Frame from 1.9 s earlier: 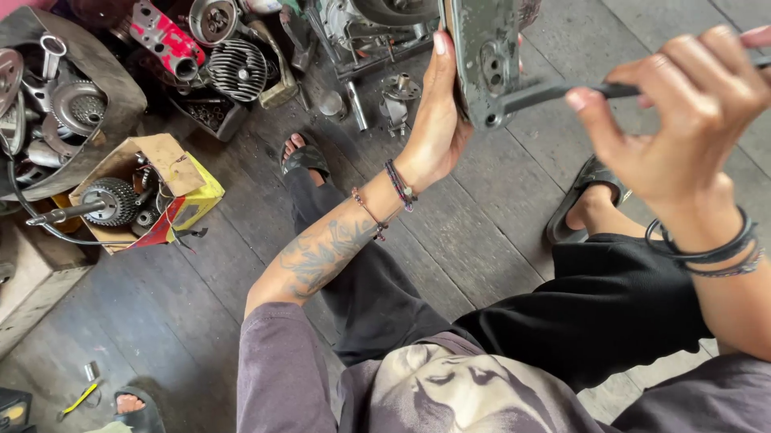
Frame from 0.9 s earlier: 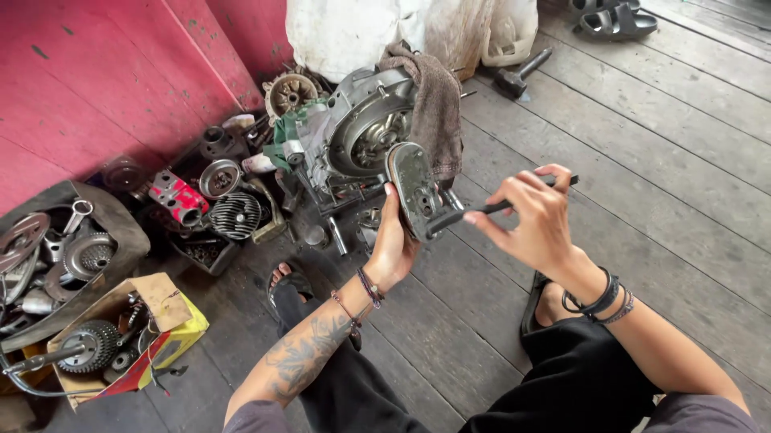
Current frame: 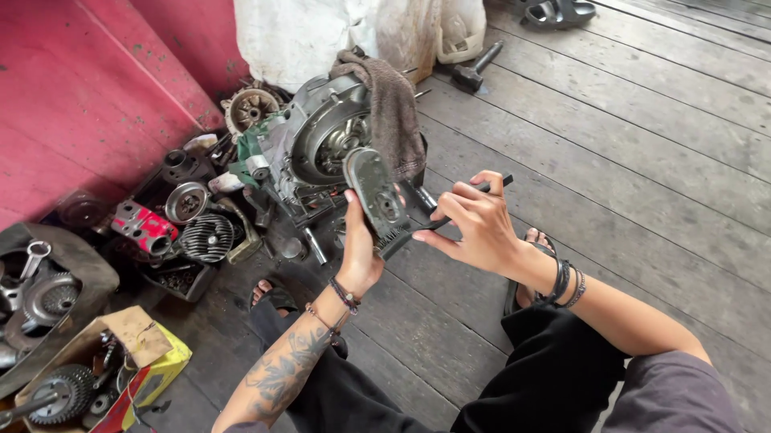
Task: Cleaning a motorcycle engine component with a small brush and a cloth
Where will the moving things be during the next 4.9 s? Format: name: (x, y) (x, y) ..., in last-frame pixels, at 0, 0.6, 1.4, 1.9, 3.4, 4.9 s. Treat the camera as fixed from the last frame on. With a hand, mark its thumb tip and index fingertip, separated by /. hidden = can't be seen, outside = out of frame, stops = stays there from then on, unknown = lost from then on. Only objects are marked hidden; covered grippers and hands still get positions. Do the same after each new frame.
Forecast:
oval gray metal air filter: (376, 198) (373, 190) (379, 191) (375, 192) (361, 185) (352, 185)
small black cleaning brush: (443, 221) (456, 197) (459, 195) (452, 204) (427, 220) (406, 232)
left hand: (350, 188)/(380, 182) (348, 189)/(372, 179) (350, 193)/(377, 178) (347, 193)/(378, 184) (339, 192)/(359, 175) (328, 190)/(362, 184)
right hand: (415, 232)/(439, 220) (426, 205)/(448, 199) (426, 212)/(452, 199) (420, 221)/(446, 209) (419, 222)/(427, 241) (413, 237)/(434, 261)

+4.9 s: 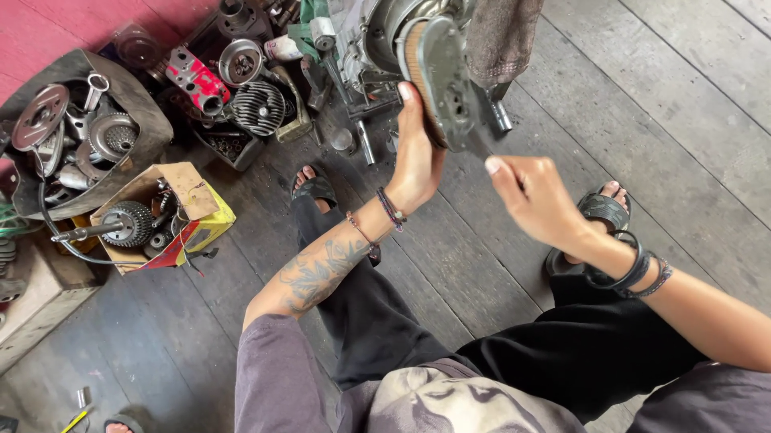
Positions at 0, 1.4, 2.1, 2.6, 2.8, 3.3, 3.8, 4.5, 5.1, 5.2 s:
oval gray metal air filter: (438, 82) (432, 83) (433, 89) (421, 81) (424, 83) (431, 86) (428, 84) (433, 100) (464, 102) (463, 102)
small black cleaning brush: (488, 156) (475, 161) (475, 141) (470, 147) (469, 148) (474, 143) (483, 147) (483, 158) (510, 176) (520, 161)
left hand: (409, 81)/(449, 83) (401, 81)/(434, 85) (401, 88)/(440, 84) (390, 79)/(425, 79) (394, 79)/(431, 75) (399, 82)/(431, 82) (395, 85)/(436, 79) (394, 102)/(439, 90) (427, 103)/(478, 115) (425, 100)/(471, 100)
right hand: (494, 165)/(510, 199) (487, 165)/(504, 203) (483, 152)/(499, 187) (480, 164)/(495, 197) (481, 163)/(496, 198) (485, 158)/(502, 194) (491, 166)/(503, 199) (489, 166)/(502, 194) (501, 179)/(536, 195) (512, 164)/(546, 177)

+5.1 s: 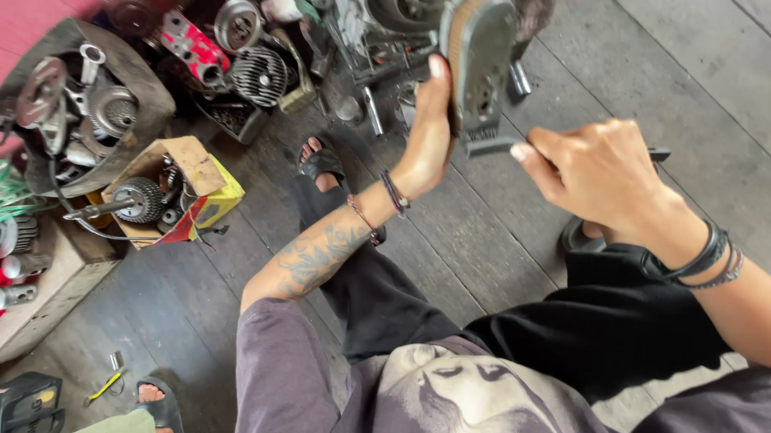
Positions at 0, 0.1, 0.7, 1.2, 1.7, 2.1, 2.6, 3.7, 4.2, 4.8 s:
oval gray metal air filter: (479, 63) (479, 62) (486, 65) (493, 68) (496, 67) (479, 61) (476, 64) (479, 68) (473, 64) (470, 64)
small black cleaning brush: (530, 147) (542, 129) (564, 126) (550, 145) (545, 155) (570, 129) (515, 132) (506, 115) stops
left hand: (437, 65)/(495, 77) (435, 61)/(488, 59) (444, 63)/(496, 86) (449, 64)/(501, 86) (450, 64)/(500, 85) (434, 59)/(487, 47) (433, 65)/(491, 83) (444, 72)/(491, 68) (436, 71)/(485, 70) (433, 69)/(483, 62)
right hand: (520, 150)/(559, 167) (534, 132)/(571, 147) (542, 132)/(574, 141) (521, 151)/(549, 153) (520, 154)/(555, 162) (542, 126)/(585, 147) (516, 139)/(544, 172) (516, 133)/(531, 174) (513, 130)/(527, 172) (509, 133)/(523, 176)

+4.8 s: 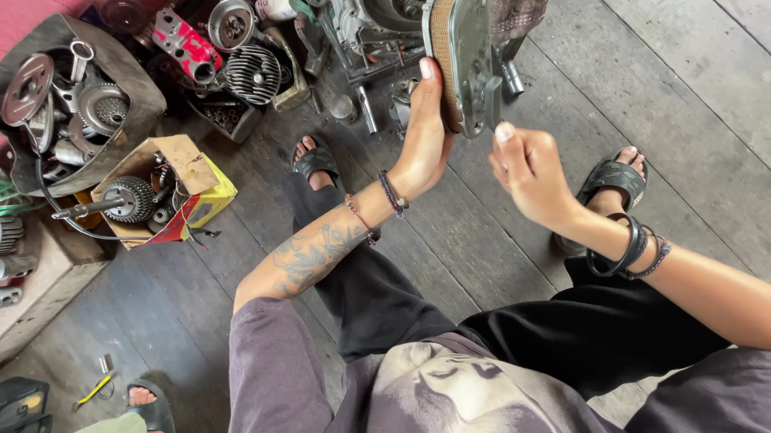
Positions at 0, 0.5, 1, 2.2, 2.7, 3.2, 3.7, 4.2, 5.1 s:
oval gray metal air filter: (463, 60) (439, 52) (442, 46) (452, 55) (453, 54) (452, 53) (448, 51) (457, 57) (450, 55)
small black cleaning brush: (494, 111) (482, 122) (485, 124) (489, 118) (488, 121) (489, 125) (482, 141) (485, 133) (490, 137)
left hand: (427, 65)/(475, 59) (407, 61)/(455, 53) (404, 59)/(449, 44) (418, 62)/(467, 50) (419, 61)/(470, 54) (419, 62)/(462, 51) (414, 58)/(463, 44) (421, 62)/(472, 53) (408, 49)/(457, 45)
right hand: (501, 129)/(515, 171) (494, 137)/(520, 183) (496, 141)/(523, 185) (499, 133)/(526, 179) (496, 131)/(532, 174) (498, 136)/(527, 179) (493, 150)/(533, 180) (494, 144)/(528, 181) (504, 146)/(515, 171)

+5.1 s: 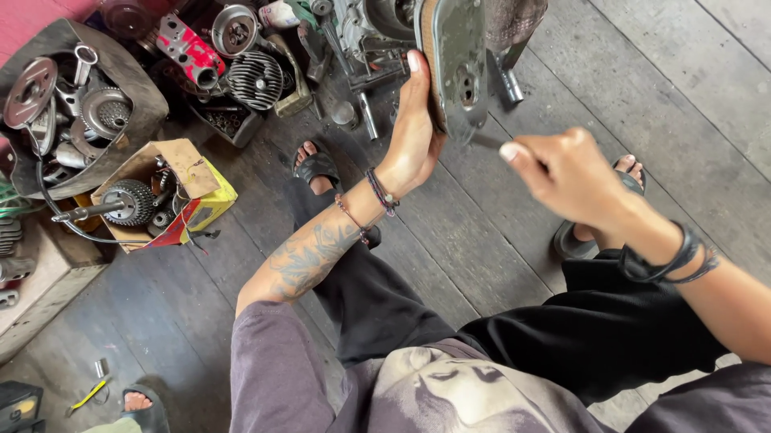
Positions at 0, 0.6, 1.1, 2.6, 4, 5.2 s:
oval gray metal air filter: (455, 63) (475, 72) (491, 81) (486, 77) (494, 78) (512, 90)
small black cleaning brush: (494, 143) (602, 117) (584, 132) (562, 146) (571, 156) (607, 124)
left hand: (415, 56)/(463, 52) (432, 53)/(489, 65) (449, 63)/(503, 74) (446, 72)/(501, 87) (448, 81)/(465, 119) (467, 91)/(476, 131)
right hand: (507, 153)/(518, 177) (557, 114)/(590, 122) (523, 146)/(553, 144) (541, 139)/(572, 151) (547, 149)/(597, 172) (596, 122)/(632, 128)

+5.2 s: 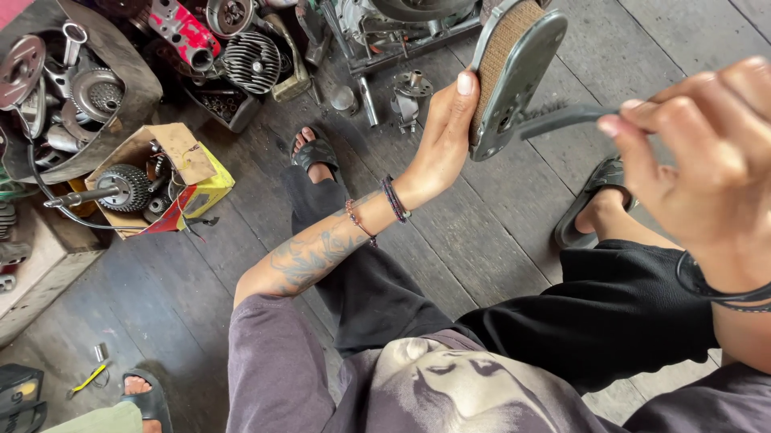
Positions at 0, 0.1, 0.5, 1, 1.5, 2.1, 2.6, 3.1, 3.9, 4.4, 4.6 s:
oval gray metal air filter: (516, 78) (518, 81) (520, 83) (528, 88) (491, 67) (497, 69) (488, 67) (490, 66) (479, 69) (493, 77) (506, 79)
small black cleaning brush: (614, 115) (602, 131) (609, 123) (597, 138) (548, 147) (538, 128) (529, 126) (535, 155) (564, 133) (671, 95) (642, 113)
left hand: (468, 79)/(476, 122) (472, 82)/(505, 103) (469, 83)/(477, 122) (476, 84)/(496, 126) (445, 72)/(500, 78) (456, 73)/(499, 107) (449, 69)/(494, 94) (444, 61)/(497, 82) (431, 53)/(487, 61) (449, 50)/(520, 77) (459, 55)/(519, 72)
right hand: (603, 113)/(641, 121) (574, 129)/(628, 153) (598, 122)/(637, 134) (580, 135)/(620, 147) (539, 151)/(569, 154) (546, 135)/(575, 161) (539, 137)/(566, 159) (536, 170)/(570, 182) (560, 135)/(595, 158) (661, 108)/(675, 85) (620, 109)/(634, 104)

